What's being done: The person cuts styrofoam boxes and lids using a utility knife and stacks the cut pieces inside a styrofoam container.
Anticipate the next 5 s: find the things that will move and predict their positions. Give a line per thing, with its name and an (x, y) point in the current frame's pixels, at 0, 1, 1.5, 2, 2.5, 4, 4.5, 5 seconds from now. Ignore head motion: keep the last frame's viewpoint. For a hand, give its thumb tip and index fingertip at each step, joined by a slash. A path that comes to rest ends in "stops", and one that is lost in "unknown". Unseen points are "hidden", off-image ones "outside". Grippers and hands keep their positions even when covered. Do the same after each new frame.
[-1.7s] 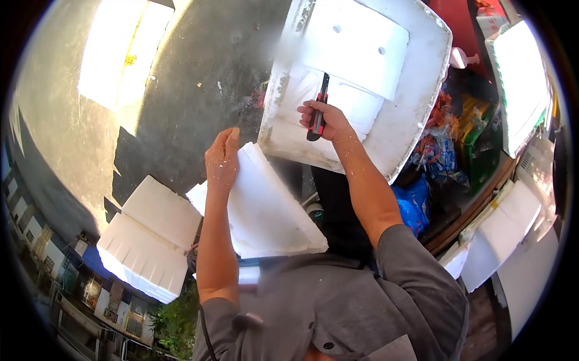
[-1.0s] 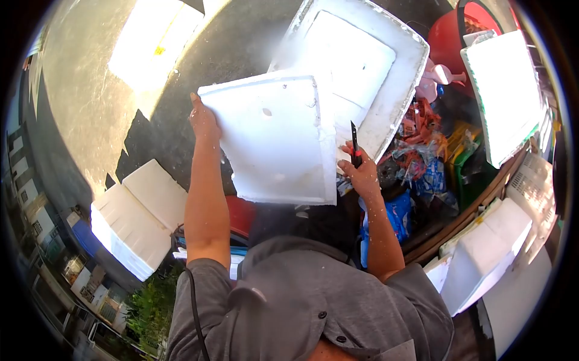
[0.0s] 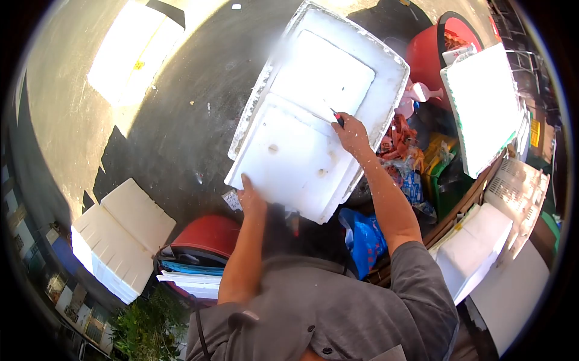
red and black utility knife: (338, 118) (256, 162) (304, 184) (384, 219) (360, 169) (354, 153) (334, 132) (295, 134)
styrofoam lid with two holes: (294, 162) (289, 165) (286, 167) (291, 166) (282, 172) (308, 145) (304, 139) (304, 132)
left hand: (244, 174)/(247, 171) (244, 176)/(247, 177) (243, 177)/(249, 178) (241, 172)/(250, 176) (226, 182)/(233, 175) (240, 153)/(239, 148) (247, 149)/(242, 145) (249, 146)/(244, 143)
right hand: (334, 126)/(339, 118) (259, 170)/(268, 165) (306, 192)/(315, 186) (376, 219)/(383, 215) (346, 168)/(351, 167) (345, 152)/(352, 155) (328, 138)/(333, 131) (293, 140)/(298, 136)

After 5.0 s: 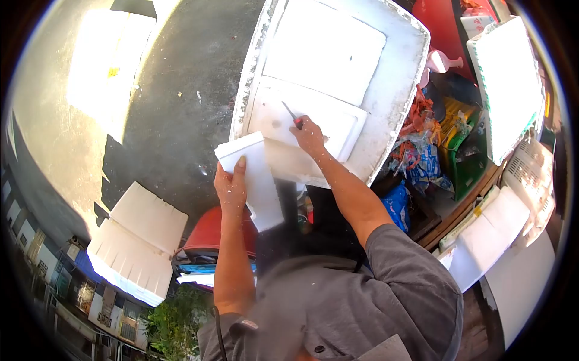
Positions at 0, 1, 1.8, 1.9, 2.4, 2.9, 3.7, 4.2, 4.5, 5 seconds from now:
red and black utility knife: (298, 121) (350, 132) (370, 334) (376, 336) (380, 336) (399, 280) (358, 148) (269, 126) (284, 131) (315, 143)
styrofoam lid with two holes: (308, 117) (326, 140) stops
long styrofoam strip with ragged edge: (253, 180) (253, 185) (390, 276) (388, 289) (389, 321) (348, 269) (231, 179) (245, 139) (250, 137) (253, 139)
styrofoam lid with small red stains: hidden hidden (411, 300) (411, 300) (421, 307) (417, 195) (328, 76) (329, 74) stops
left hand: (242, 158)/(236, 151) (237, 143)/(231, 140) (432, 262)/(426, 250) (424, 277)/(419, 270) (415, 316)/(412, 310) (378, 243)/(371, 226) (208, 139)/(214, 131) (233, 112)/(238, 109) (236, 113)/(240, 110) (246, 110)/(247, 108)
right hand: (296, 129)/(301, 123) (339, 140)/(339, 141) (373, 329)/(370, 327) (379, 332)/(377, 331) (383, 331)/(379, 332) (397, 276)/(398, 276) (349, 141)/(349, 145) (265, 135)/(267, 130) (270, 126)/(268, 122) (279, 127)/(279, 125)

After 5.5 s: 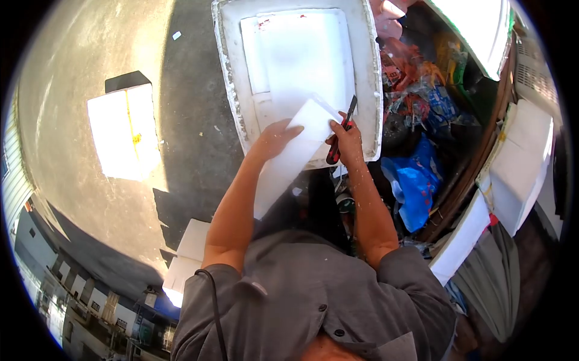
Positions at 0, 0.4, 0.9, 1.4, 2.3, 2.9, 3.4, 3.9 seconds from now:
red and black utility knife: (342, 134) (346, 132) (316, 154) (298, 151) (311, 213) (335, 239) (344, 191) (307, 190)
long styrofoam strip with ragged edge: (291, 155) (299, 168) (290, 175) (294, 185) (301, 182) (294, 152) (317, 187) (283, 206)
left hand: (299, 129)/(298, 127) (303, 122)/(301, 121) (255, 125)/(256, 135) (268, 135)/(265, 142) (275, 143)/(270, 147) (252, 103)/(249, 113) (281, 125)/(294, 128) (245, 168)/(267, 164)
right hand: (332, 124)/(334, 119) (334, 127)/(334, 117) (308, 150)/(312, 149) (290, 145)/(298, 144) (309, 223)/(315, 217) (335, 241)/(341, 237) (333, 199)/(336, 192) (297, 209)/(298, 198)

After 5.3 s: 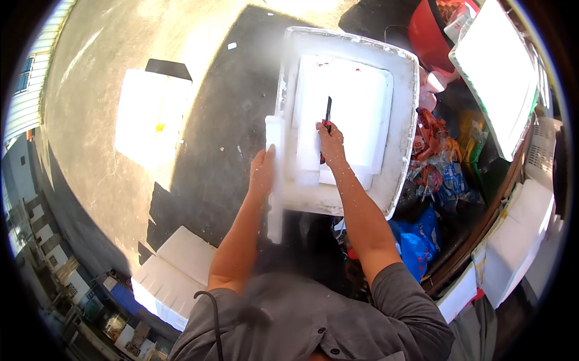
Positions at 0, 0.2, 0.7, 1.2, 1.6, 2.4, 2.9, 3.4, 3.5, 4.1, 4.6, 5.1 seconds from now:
red and black utility knife: (326, 128) (318, 110) (309, 124) (362, 177) (384, 209) (388, 224) (387, 236) (408, 286) (412, 309) (403, 339) (390, 303) (387, 256)
long styrofoam strip with ragged edge: (275, 179) (276, 181) (273, 179) (324, 191) (346, 202) (334, 191) (335, 184) (337, 181) (338, 180) (340, 188) stops
narrow styrofoam strip: (309, 131) (311, 113) (305, 107) stops
styrofoam lid with brown-stained rim: (459, 293) (459, 293) (459, 293) (459, 293) (459, 293) (459, 293) (459, 293) (459, 293) (459, 293) (443, 306) (422, 233) (371, 164)
left hand: (272, 148)/(278, 155) (271, 155)/(277, 161) (269, 152)/(275, 156) (325, 192)/(319, 190) (313, 210)/(310, 204) (305, 193)/(303, 185) (307, 183)/(307, 177) (311, 182)/(308, 173) (319, 182)/(315, 174) (421, 266)/(419, 259) (397, 279)/(392, 271) (362, 225)/(363, 219)
right hand: (320, 125)/(319, 129) (313, 109)/(314, 113) (301, 124)/(304, 125) (356, 167)/(358, 165) (392, 193)/(394, 192) (392, 212)/(393, 210) (387, 227)/(387, 226) (406, 279)/(403, 282) (416, 301)/(412, 303) (410, 336)/(405, 335) (387, 299)/(386, 295) (385, 250)/(391, 242)

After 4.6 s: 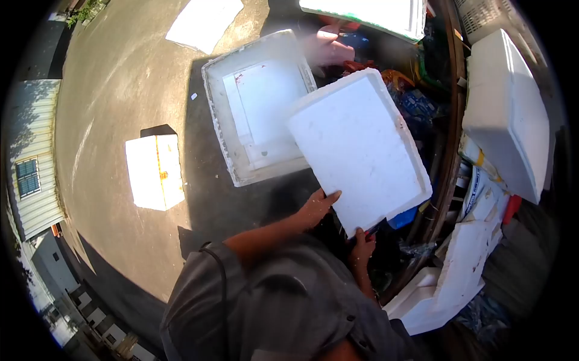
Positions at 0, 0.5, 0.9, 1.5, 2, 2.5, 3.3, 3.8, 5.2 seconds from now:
red and black utility knife: (369, 236) (323, 180) (355, 101) (325, 107) (334, 182) (338, 203) (439, 274) (421, 260) (343, 197)
styrofoam lid with brown-stained rim: (359, 149) (270, 116) (263, 107) (258, 100) (272, 100) (279, 96) (273, 104) stops
styrofoam panel with dark and red stains: (466, 262) (466, 262) (466, 262) (466, 262) (466, 262) (466, 262) (478, 272) (446, 213) (252, 94)
left hand: (341, 196)/(341, 195) (275, 158)/(282, 157) (217, 134)/(211, 125) (236, 118)/(233, 121) (253, 112)/(247, 118) (263, 111)/(252, 106) (282, 128)/(276, 132) (311, 151)/(307, 146) (240, 117)/(239, 120)
right hand: (360, 230)/(362, 228) (313, 173)/(323, 167) (338, 103)/(343, 92) (313, 111)/(320, 109) (323, 181)/(329, 182) (327, 201)/(329, 204) (449, 275)/(445, 273) (421, 253)/(421, 253) (333, 197)/(337, 199)

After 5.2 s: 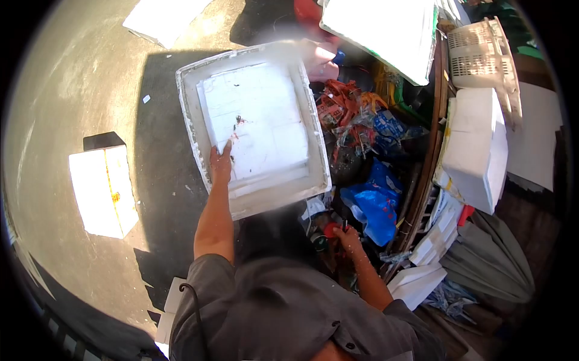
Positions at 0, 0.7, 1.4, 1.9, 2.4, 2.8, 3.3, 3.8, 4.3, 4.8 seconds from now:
red and black utility knife: (344, 229) (395, 266) (414, 275) hidden hidden hidden hidden hidden hidden hidden
styrofoam panel with dark and red stains: (255, 122) (328, 157) (411, 229) (442, 248) (433, 250) (440, 243) stops
left hand: (229, 144)/(222, 145) (280, 170)/(257, 162) (387, 223)/(381, 212) (445, 234)/(438, 226) (440, 231)/(434, 226) (423, 239)/(418, 228) (273, 311)/(263, 305) (267, 283)/(263, 279) (252, 274)/(249, 271) (233, 283)/(226, 274)
right hand: (335, 230)/(336, 230) (398, 259)/(394, 259) (415, 273)/(409, 272) (365, 292)/(361, 290) (326, 296)/(323, 294) (328, 287)/(326, 289) (344, 260)/(343, 259) (346, 232)/(345, 229) (308, 254)/(308, 244) (322, 249)/(320, 239)

